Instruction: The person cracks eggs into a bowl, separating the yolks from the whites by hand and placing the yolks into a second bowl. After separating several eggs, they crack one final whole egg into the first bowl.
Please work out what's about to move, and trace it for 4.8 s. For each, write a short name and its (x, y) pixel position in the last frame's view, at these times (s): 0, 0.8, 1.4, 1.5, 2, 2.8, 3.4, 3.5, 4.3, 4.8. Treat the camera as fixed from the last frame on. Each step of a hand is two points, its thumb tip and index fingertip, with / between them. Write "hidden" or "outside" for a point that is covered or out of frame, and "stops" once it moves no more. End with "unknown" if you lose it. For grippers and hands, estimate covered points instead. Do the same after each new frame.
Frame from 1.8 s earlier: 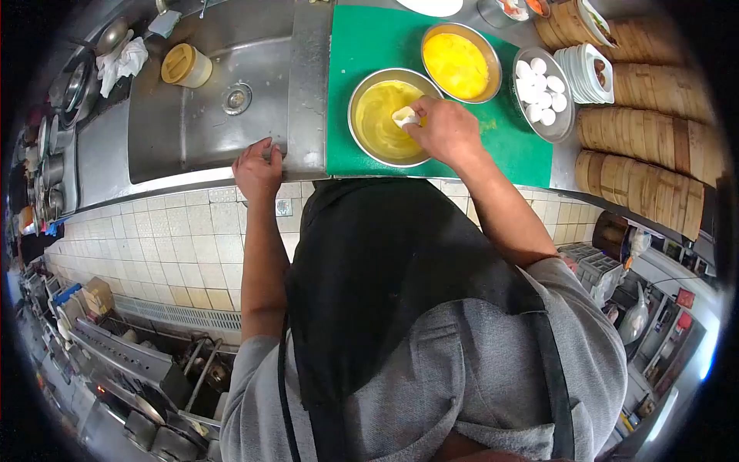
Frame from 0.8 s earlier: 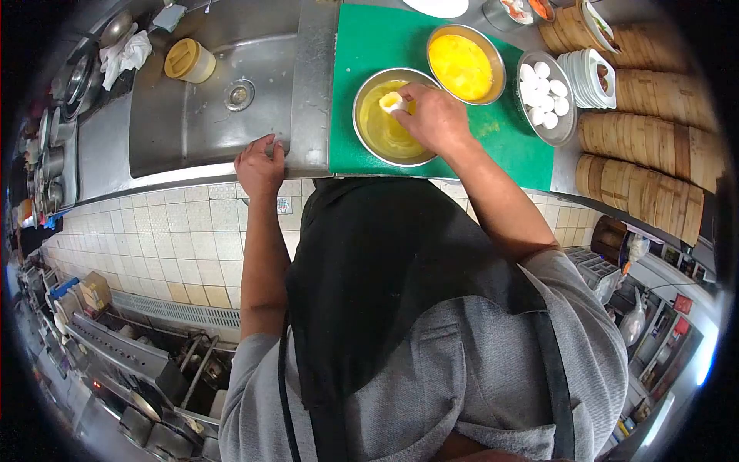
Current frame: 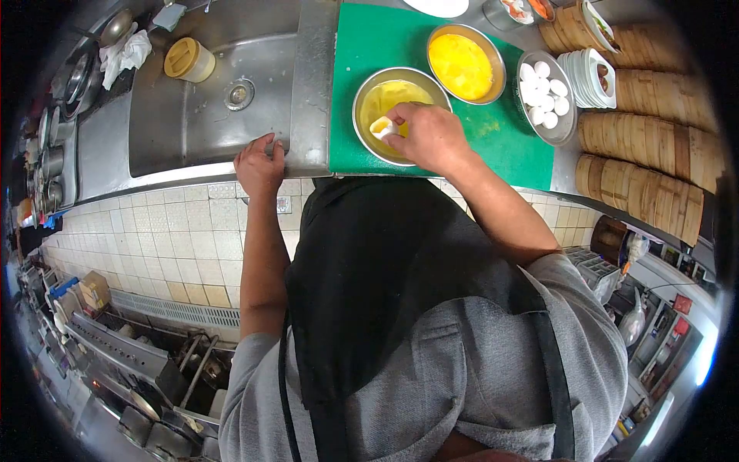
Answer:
white eggshell half: (382, 128) (379, 115) (388, 102) (389, 101) (389, 98) (427, 72) (532, 60) (543, 46) (388, 103) (377, 115)
right hand: (390, 138)/(397, 118) (382, 127)/(392, 110) (390, 113)/(403, 100) (391, 111)/(404, 98) (393, 111)/(404, 95) (430, 89)/(439, 68) (529, 65)/(531, 44) (541, 57)/(550, 36) (401, 107)/(389, 90) (389, 118)/(377, 103)

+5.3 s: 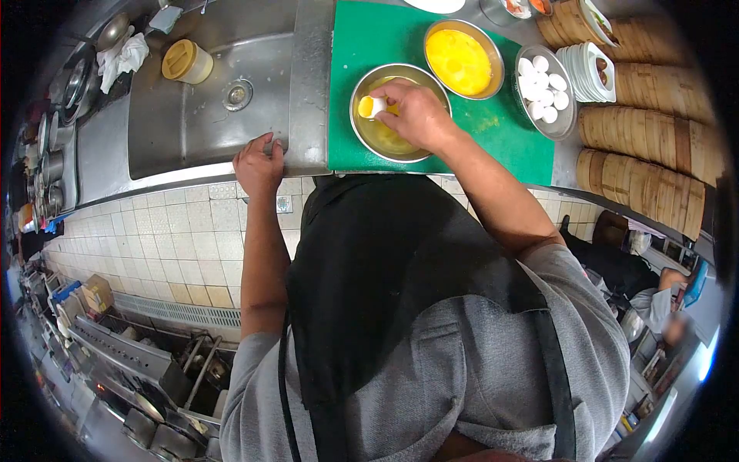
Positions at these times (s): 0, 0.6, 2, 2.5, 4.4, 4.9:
white eggshell half: (371, 107) (437, 52) (415, 118) (421, 108) (398, 104) (390, 111)
left hand: (276, 142)/(270, 135) (276, 142)/(270, 136) (354, 128)/(350, 123) (358, 139)/(353, 136) stops
right hand: (379, 115)/(374, 94) (444, 72)/(443, 39) (420, 127)/(425, 112) (421, 116)/(434, 107) (403, 115)/(409, 97) (398, 122)/(402, 105)

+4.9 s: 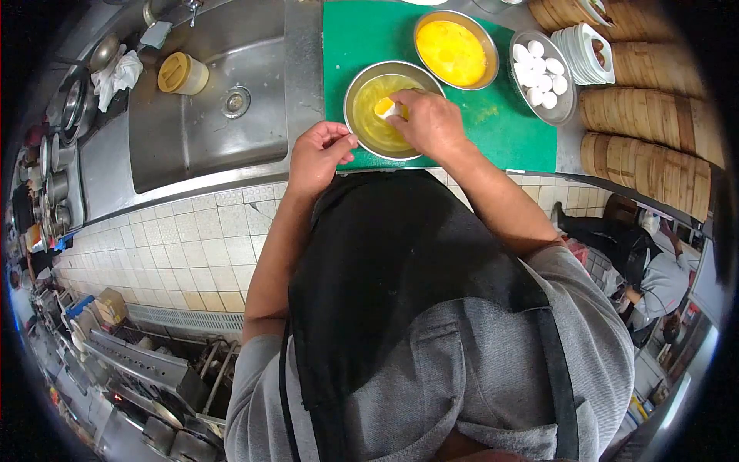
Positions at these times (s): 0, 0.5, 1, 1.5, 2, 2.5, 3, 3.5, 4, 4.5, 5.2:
white eggshell half: (386, 109) (384, 106) (436, 63) (488, 32) (529, 22) (478, 49) (424, 82) (499, 59) (424, 101) (398, 111) (388, 116)
right hand: (394, 119)/(397, 101) (394, 123)/(396, 99) (440, 84)/(447, 54) (492, 46)/(501, 26) (535, 38)/(534, 18) (482, 62)/(487, 41) (431, 93)/(430, 73) (497, 72)/(507, 54) (431, 110)/(432, 89) (406, 118)/(403, 99) (395, 123)/(394, 103)

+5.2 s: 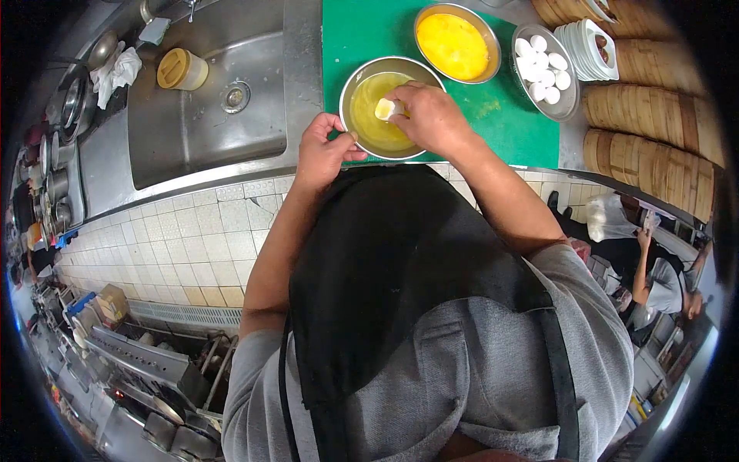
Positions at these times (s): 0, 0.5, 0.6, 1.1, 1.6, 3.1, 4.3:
white eggshell half: (388, 110) (382, 113) (382, 112) (380, 105) (378, 103) (437, 50) (547, 17)
right hand: (395, 116)/(394, 97) (392, 118)/(390, 97) (391, 117)/(390, 97) (389, 112)/(389, 92) (387, 109)/(387, 89) (440, 71)/(451, 40) (553, 36)/(549, 15)

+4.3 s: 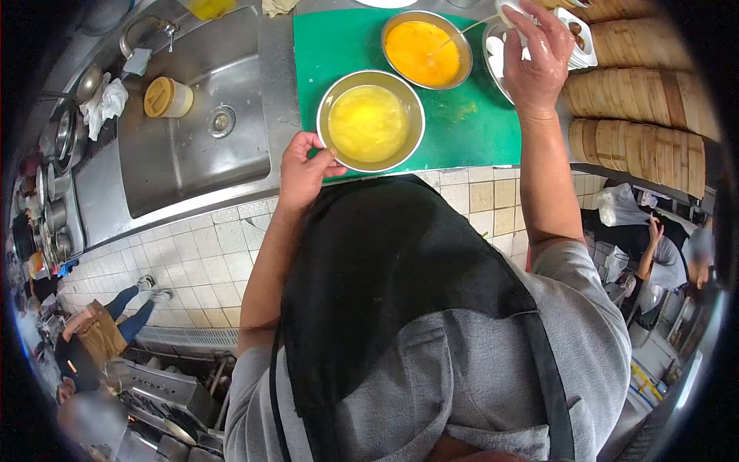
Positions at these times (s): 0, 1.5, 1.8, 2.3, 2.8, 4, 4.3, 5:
white eggshell half: (509, 12) (369, 126) (363, 132) (356, 142) (350, 121) (469, 38) (492, 19) (404, 95)
left hand: (333, 145)/(324, 144) (334, 146)/(328, 143) (334, 148)/(326, 144) (334, 147)/(327, 143) (334, 145)/(327, 141) (333, 138)/(328, 137) (333, 140)/(326, 140) (320, 136)/(316, 137)
right hand: (518, 31)/(511, 9) (384, 129)/(373, 116) (378, 134)/(368, 122) (369, 148)/(363, 130) (356, 131)/(363, 115) (480, 46)/(472, 24) (493, 35)/(491, 12) (410, 103)/(412, 84)

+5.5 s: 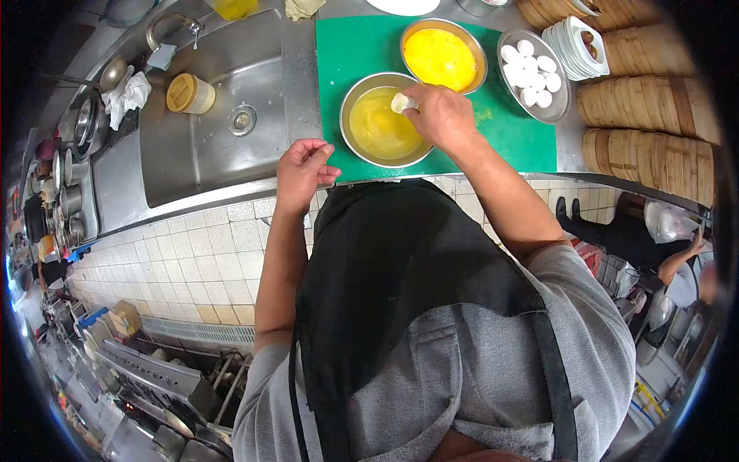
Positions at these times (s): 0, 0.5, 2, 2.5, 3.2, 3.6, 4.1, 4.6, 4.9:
white eggshell half: (403, 103) (399, 105) (385, 114) (380, 114) (374, 107) (374, 93) (469, 32) (518, 17) (492, 40)
left hand: (328, 145)/(326, 146) (326, 148)/(324, 149) (298, 153)/(295, 154) stops
right hand: (410, 111)/(409, 94) (407, 113)/(406, 96) (393, 123)/(392, 105) (389, 123)/(387, 105) (380, 117)/(386, 99) (382, 108)/(383, 85) (474, 45)/(479, 26) (517, 35)/(520, 10) (491, 50)/(500, 34)

